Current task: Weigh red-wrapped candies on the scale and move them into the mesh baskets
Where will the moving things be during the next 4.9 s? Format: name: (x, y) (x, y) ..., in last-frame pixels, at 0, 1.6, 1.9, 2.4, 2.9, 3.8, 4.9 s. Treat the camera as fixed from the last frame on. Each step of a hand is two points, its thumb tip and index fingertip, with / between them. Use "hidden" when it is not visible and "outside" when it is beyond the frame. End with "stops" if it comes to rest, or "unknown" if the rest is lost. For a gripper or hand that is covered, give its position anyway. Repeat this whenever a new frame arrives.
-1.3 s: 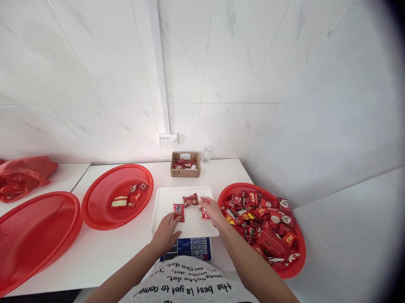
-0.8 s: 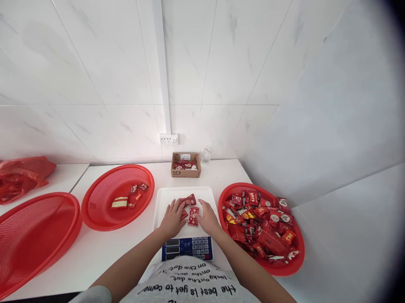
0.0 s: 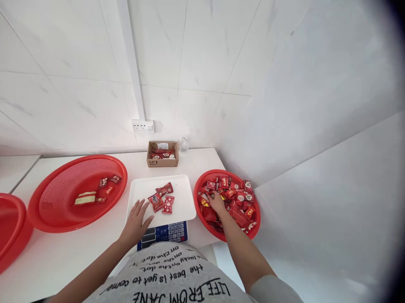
red candy with round white label: hidden hidden (209, 195) (173, 200) hidden hidden (168, 198)
small red candy: hidden hidden hidden (184, 196) (186, 201) (176, 201) (176, 201)
left hand: (150, 215)/(150, 203) (156, 219)/(158, 206) (159, 219)/(163, 205) (167, 206)/(168, 202) unknown
right hand: (209, 196)/(210, 191) (203, 196)/(200, 195) (208, 196)/(207, 192) (180, 199)/(181, 197) (183, 203)/(184, 200) (192, 203)/(189, 198) (197, 209)/(196, 204)

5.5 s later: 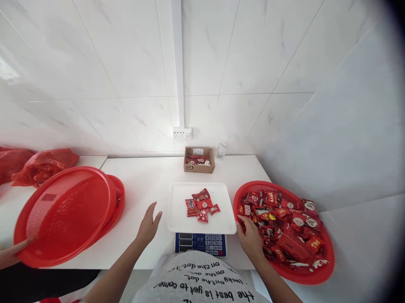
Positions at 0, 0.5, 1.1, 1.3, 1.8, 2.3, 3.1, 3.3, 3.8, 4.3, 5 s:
red mesh basket: (63, 215) (45, 207) (134, 180) (139, 185) stops
square red candy packet: (192, 207) (192, 207) (192, 207) (192, 207) (194, 202) (197, 198) (142, 194) stops
long dark red candy: (201, 195) (201, 195) (201, 195) (201, 195) (201, 195) (202, 193) (194, 201) (195, 200) (197, 199) (181, 197) (160, 194)
red candy with white spots: (203, 215) (203, 215) (203, 215) (203, 215) (203, 215) (203, 215) (203, 215) (206, 212) hidden hidden (162, 182)
small red candy: (215, 209) (215, 209) (215, 209) (215, 209) (215, 209) (215, 209) (215, 209) (215, 209) (215, 209) (215, 209) (206, 211)
left hand: (159, 212)/(157, 202) (107, 198)/(89, 189) (136, 203)/(143, 198) (157, 205)/(158, 198) (207, 208)/(201, 191) (201, 197)/(199, 193) (169, 183)/(166, 176) (207, 216)/(206, 197) (196, 201)/(201, 197) (173, 186)/(167, 175) (206, 210)/(208, 211)
right hand: (238, 223)/(237, 216) (238, 223)/(237, 216) (238, 223)/(237, 216) (238, 223)/(237, 216) (238, 222)/(237, 216) (238, 222)/(237, 215) (239, 222)/(237, 215) (239, 222)/(237, 215) (239, 222)/(237, 215) (239, 222)/(237, 214) (229, 219)/(228, 214)

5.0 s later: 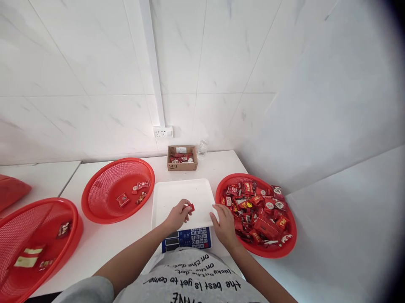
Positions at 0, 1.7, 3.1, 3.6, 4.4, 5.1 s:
flat red candy packet: hidden hidden hidden hidden (194, 203) (185, 202)
handful of red candies: hidden hidden hidden (244, 208) (200, 210) (197, 210)
left hand: (189, 207)/(192, 207) (175, 210)/(174, 212) (181, 214)/(180, 216) (183, 217)/(181, 218) (177, 219)/(179, 209) (181, 206)/(178, 195)

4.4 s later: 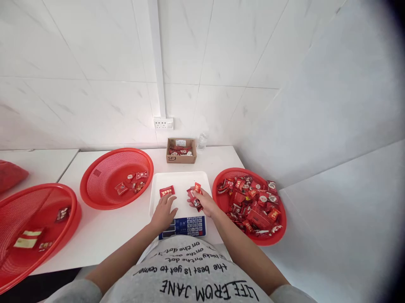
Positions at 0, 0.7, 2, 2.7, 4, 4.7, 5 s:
flat red candy packet: (192, 193) (184, 192) (185, 204) stops
red candy with gold label: hidden hidden hidden hidden (225, 189) (183, 193) (182, 192)
small red and white candy: hidden hidden hidden hidden hidden (196, 188) (187, 188)
handful of red candies: (197, 200) (195, 200) (226, 198) hidden hidden hidden hidden
left hand: (175, 207)/(177, 199) (179, 196)/(177, 186) (182, 209)/(185, 198) (184, 205)/(185, 199) (183, 206)/(183, 198) (167, 205)/(175, 201) (176, 205)/(176, 191)
right hand: (192, 190)/(191, 188) (189, 192)/(187, 191) (224, 198)/(224, 194) (226, 189)/(225, 187) (226, 190)/(224, 188) (193, 189)/(192, 188) (187, 193)/(184, 185)

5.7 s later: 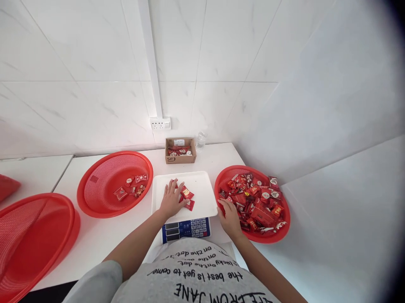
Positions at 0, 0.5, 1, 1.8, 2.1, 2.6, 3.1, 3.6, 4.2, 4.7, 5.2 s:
red mesh basket: (32, 246) (32, 246) (32, 246) (32, 246) (32, 246) (32, 246) (32, 246) outside outside (25, 208) (102, 176)
flat red candy packet: (189, 205) (189, 204) (181, 200) (170, 195) (171, 197) (173, 199) stops
red candy with gold label: (187, 193) (190, 195) (192, 195) (189, 193) (187, 201) (189, 200) (182, 204) stops
left hand: (187, 200)/(183, 185) (191, 202)/(188, 188) (194, 203)/(193, 188) (193, 193)/(186, 183) (191, 205)/(193, 191) (193, 204)/(193, 191) (174, 193)/(173, 181) (86, 212)/(69, 213) (79, 212)/(72, 211) (74, 214)/(75, 202) (82, 207)/(92, 195)

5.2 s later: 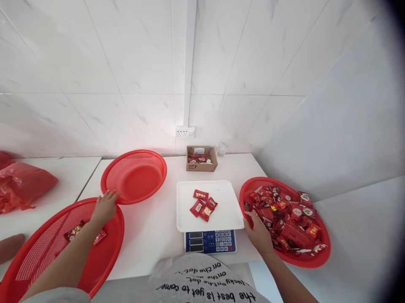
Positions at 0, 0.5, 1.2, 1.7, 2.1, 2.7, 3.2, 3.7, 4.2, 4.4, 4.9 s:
red mesh basket: (134, 177) (144, 178) (146, 184) stops
red candy with pale lettering: (201, 194) (201, 194) (197, 192) (195, 190) (178, 194) (149, 201) (149, 201) (149, 201) hidden hidden hidden
red candy with gold label: (206, 212) (206, 212) (208, 207) (198, 203) (189, 198) (170, 190) (170, 190) (170, 190) (170, 190) (170, 190) (177, 184)
left hand: (113, 205)/(120, 195) (152, 202)/(154, 198) (213, 214)/(211, 197) (198, 192)/(197, 186) (167, 179)/(161, 172) (212, 211)/(218, 211) (166, 195)/(163, 185) (163, 207)/(164, 203) (154, 201)/(149, 199) (154, 202)/(148, 198) (171, 190)/(169, 189)

